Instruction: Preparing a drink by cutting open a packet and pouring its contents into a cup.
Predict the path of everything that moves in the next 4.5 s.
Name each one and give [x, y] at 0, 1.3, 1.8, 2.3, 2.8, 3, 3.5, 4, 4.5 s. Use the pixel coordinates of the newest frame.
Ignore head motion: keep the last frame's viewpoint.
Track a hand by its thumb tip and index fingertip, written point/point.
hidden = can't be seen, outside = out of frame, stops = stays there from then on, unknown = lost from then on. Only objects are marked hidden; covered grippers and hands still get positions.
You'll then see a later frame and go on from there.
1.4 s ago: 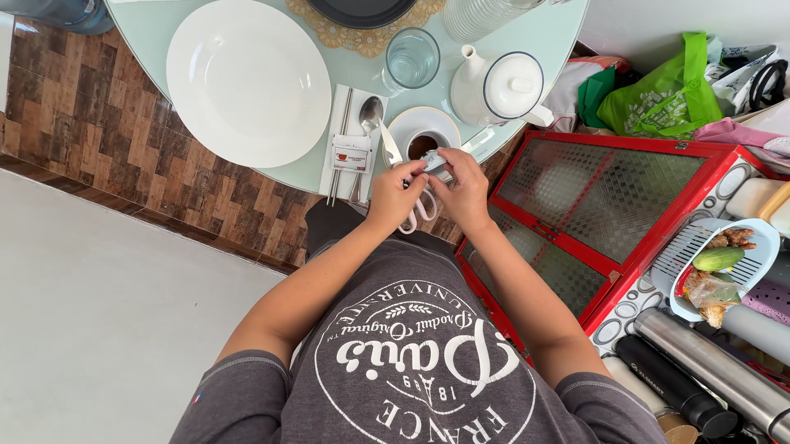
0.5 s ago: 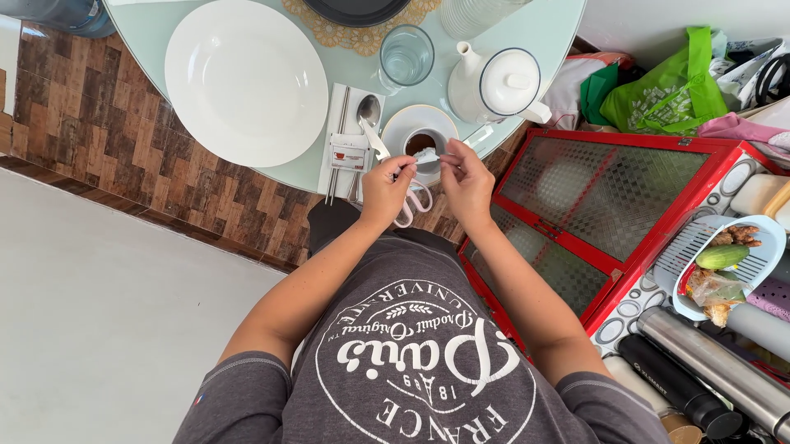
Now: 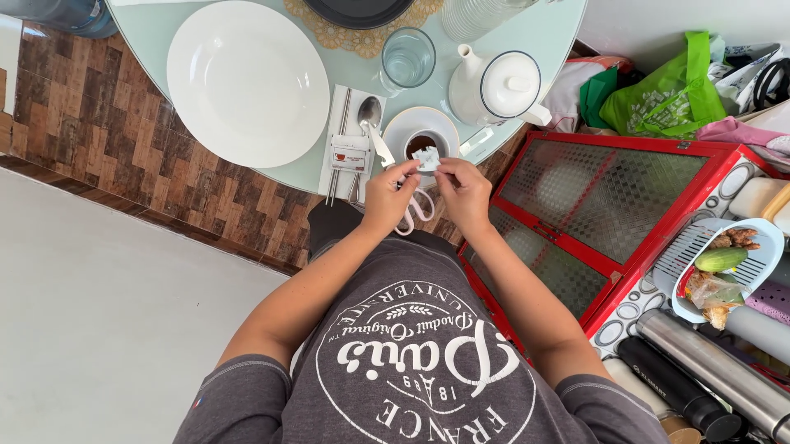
pink-handled scissors: [397, 179] [390, 182] [383, 191] [375, 200] [369, 206] [367, 208] [369, 203] [359, 219] [338, 235]
silvery pale blue sachet: [426, 158] [438, 159] [449, 158] [446, 158] [448, 160] [449, 158] [449, 173] [381, 233] [341, 250]
left hand: [417, 177]/[417, 162] [410, 180]/[410, 162] [398, 187]/[406, 179] [393, 196]/[400, 188] [388, 203]/[395, 194] [385, 204]/[392, 196] [399, 208]/[399, 194] [405, 244]/[389, 205] [358, 235]/[362, 219]
right hand: [437, 172]/[440, 166] [454, 171]/[449, 150] [454, 163]/[461, 148] [444, 163]/[456, 148] [451, 158]/[452, 157] [452, 157]/[452, 155] [449, 173]/[449, 167] [393, 225]/[395, 219] [354, 242]/[347, 229]

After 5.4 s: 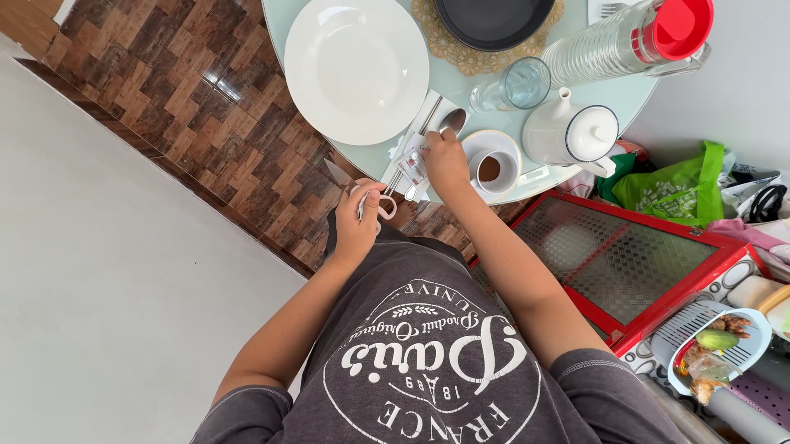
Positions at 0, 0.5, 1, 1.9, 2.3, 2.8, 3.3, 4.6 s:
pink-handled scissors: [358, 194] [362, 193] [328, 215] outside outside outside outside hidden
silvery pale blue sachet: [362, 205] [365, 204] [333, 230] outside outside outside outside hidden
white sachet with green mark: [416, 147] [427, 139] [373, 214] [31, 195] outside outside outside hidden
left hand: [377, 191]/[384, 187] [382, 191]/[386, 192] [352, 217]/[355, 209] outside/[9, 177] outside outside outside unknown
right hand: [426, 153]/[430, 140] [433, 145]/[442, 143] [384, 215]/[392, 212] [31, 173]/[39, 172] outside outside outside unknown

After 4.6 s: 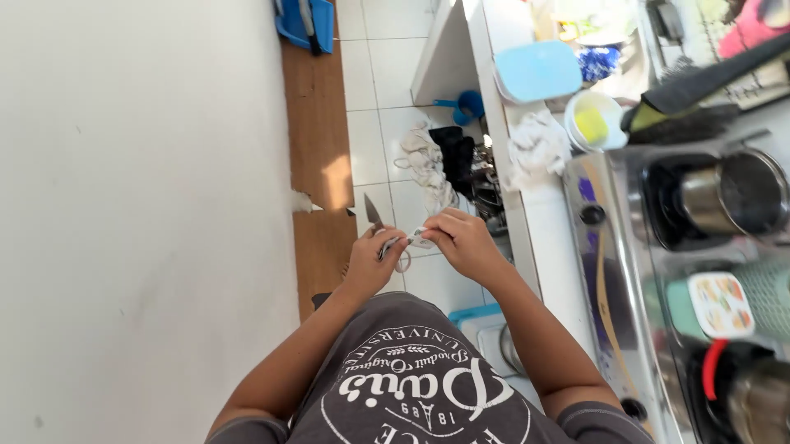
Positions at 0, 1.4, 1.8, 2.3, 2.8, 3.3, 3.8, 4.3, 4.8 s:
pink-handled scissors: [384, 232] outside outside outside outside outside outside outside outside
silvery pale blue sachet: [386, 248] outside outside outside outside hidden hidden hidden hidden
white sachet with green mark: [418, 234] outside outside outside outside outside outside outside outside
left hand: [404, 240]/[401, 233] outside outside outside outside outside outside outside outside
right hand: [423, 231]/[429, 228] outside outside outside outside outside outside outside outside

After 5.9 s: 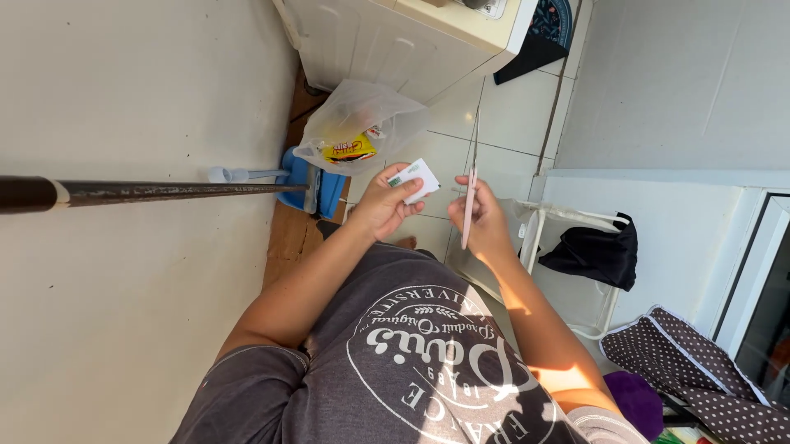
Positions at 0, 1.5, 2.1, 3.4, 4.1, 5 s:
pink-handled scissors: [473, 183] [428, 205] [412, 202] [448, 190] [458, 205] outside
white sachet with green mark: [415, 181] [403, 176] [392, 177] [369, 165] [367, 175] [475, 334]
left hand: [417, 182]/[419, 172] [406, 174]/[407, 170] [397, 177]/[394, 169] [375, 164]/[379, 153] [372, 172]/[373, 162] [477, 331]/[481, 323]
right hand: [449, 209]/[457, 183] [420, 232]/[425, 214] [408, 226]/[411, 218] [439, 215]/[436, 216] [443, 231]/[447, 221] [482, 422]/[504, 432]

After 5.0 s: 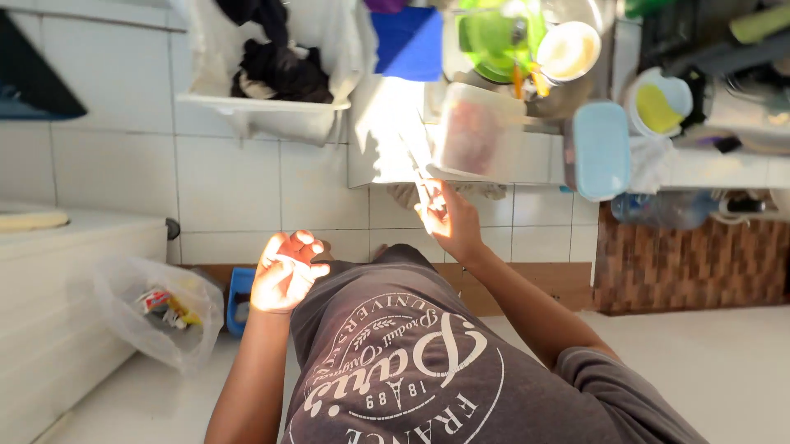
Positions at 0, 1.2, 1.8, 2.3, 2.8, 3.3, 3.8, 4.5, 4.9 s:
pink-handled scissors: [420, 179] [675, 154] outside hidden hidden hidden hidden hidden hidden
white sachet with green mark: [294, 261] [662, 219] outside outside outside outside outside outside outside
left hand: [288, 262]/[279, 257] [663, 220]/[659, 218] outside outside outside outside outside outside outside
right hand: [418, 206]/[429, 179] [607, 182]/[617, 174] [769, 307]/[779, 303] outside outside outside outside outside outside

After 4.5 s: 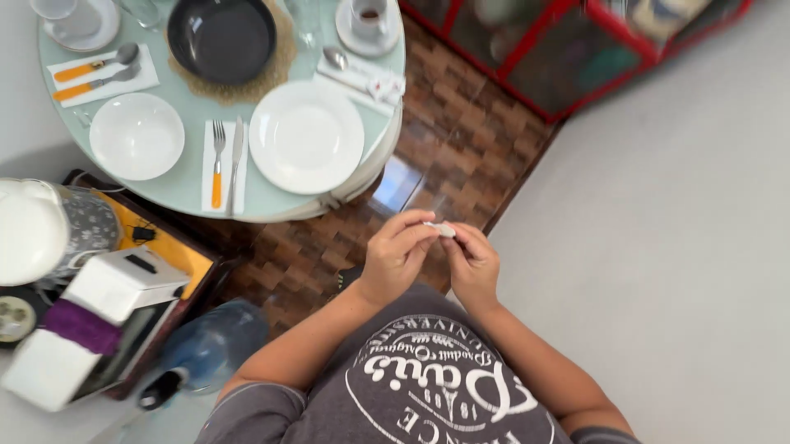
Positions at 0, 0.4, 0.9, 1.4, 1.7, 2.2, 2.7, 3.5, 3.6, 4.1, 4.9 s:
white sachet with green mark: [441, 229] [481, 121] [474, 19] outside outside outside outside outside [376, 3] outside [377, 4]
left hand: [433, 233]/[436, 225] [473, 121]/[472, 114] [464, 4]/outside outside [394, 2]/outside [403, 33]/[401, 27] [402, 33]/[399, 26] [392, 33]/[392, 29] [392, 32]/[391, 28] [373, 12]/[370, 7] [380, 19]/[375, 14]
right hand: [446, 235]/[445, 223] [486, 131]/[471, 128] [484, 24]/[465, 35] outside outside outside outside stops

